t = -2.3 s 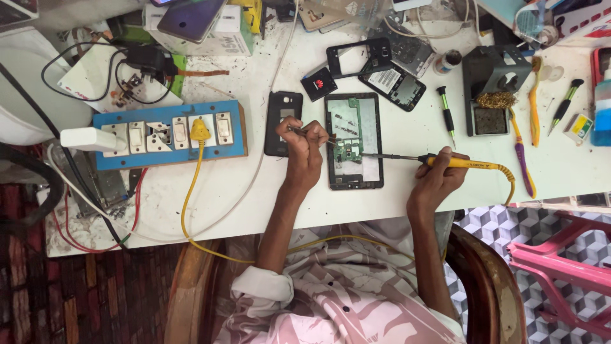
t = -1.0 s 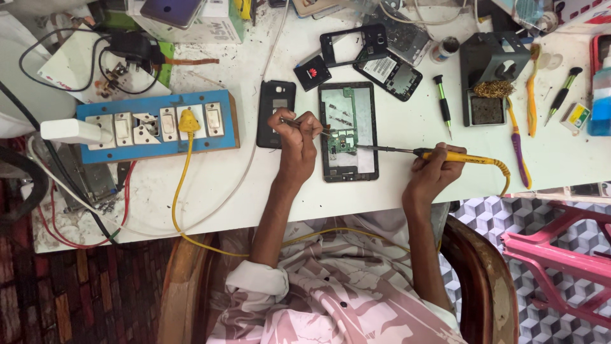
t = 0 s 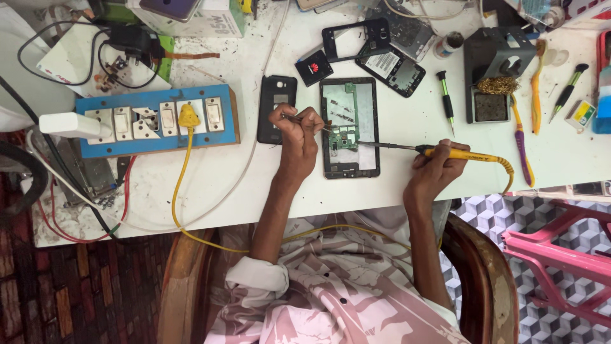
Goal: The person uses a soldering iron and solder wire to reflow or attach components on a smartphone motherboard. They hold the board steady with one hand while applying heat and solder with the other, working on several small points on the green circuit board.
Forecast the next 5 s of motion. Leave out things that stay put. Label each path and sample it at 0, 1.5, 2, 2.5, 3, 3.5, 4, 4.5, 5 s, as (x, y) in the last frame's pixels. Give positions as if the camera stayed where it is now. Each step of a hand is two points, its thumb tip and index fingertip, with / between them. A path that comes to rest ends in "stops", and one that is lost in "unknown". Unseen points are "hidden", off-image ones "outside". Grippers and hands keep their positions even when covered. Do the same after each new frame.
yellow soldering iron: (432, 151) (432, 149) (431, 148) (432, 154) (556, 33) (523, 4) (521, 9) (515, 108) (471, 148)
right hand: (448, 140)/(442, 147) (447, 136)/(440, 144) (447, 136)/(441, 145) (448, 145)/(445, 150) outside/(591, 1) outside outside (548, 107)/(524, 105) (494, 141)/(475, 148)

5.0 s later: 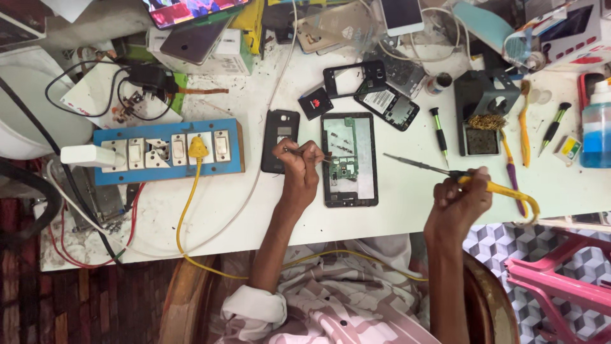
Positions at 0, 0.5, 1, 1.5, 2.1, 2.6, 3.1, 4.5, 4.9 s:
yellow soldering iron: (466, 179) (428, 186) (427, 185) (427, 184) stops
right hand: (487, 172)/(470, 179) (443, 177)/(433, 184) (439, 175)/(432, 183) (439, 174)/(432, 182) stops

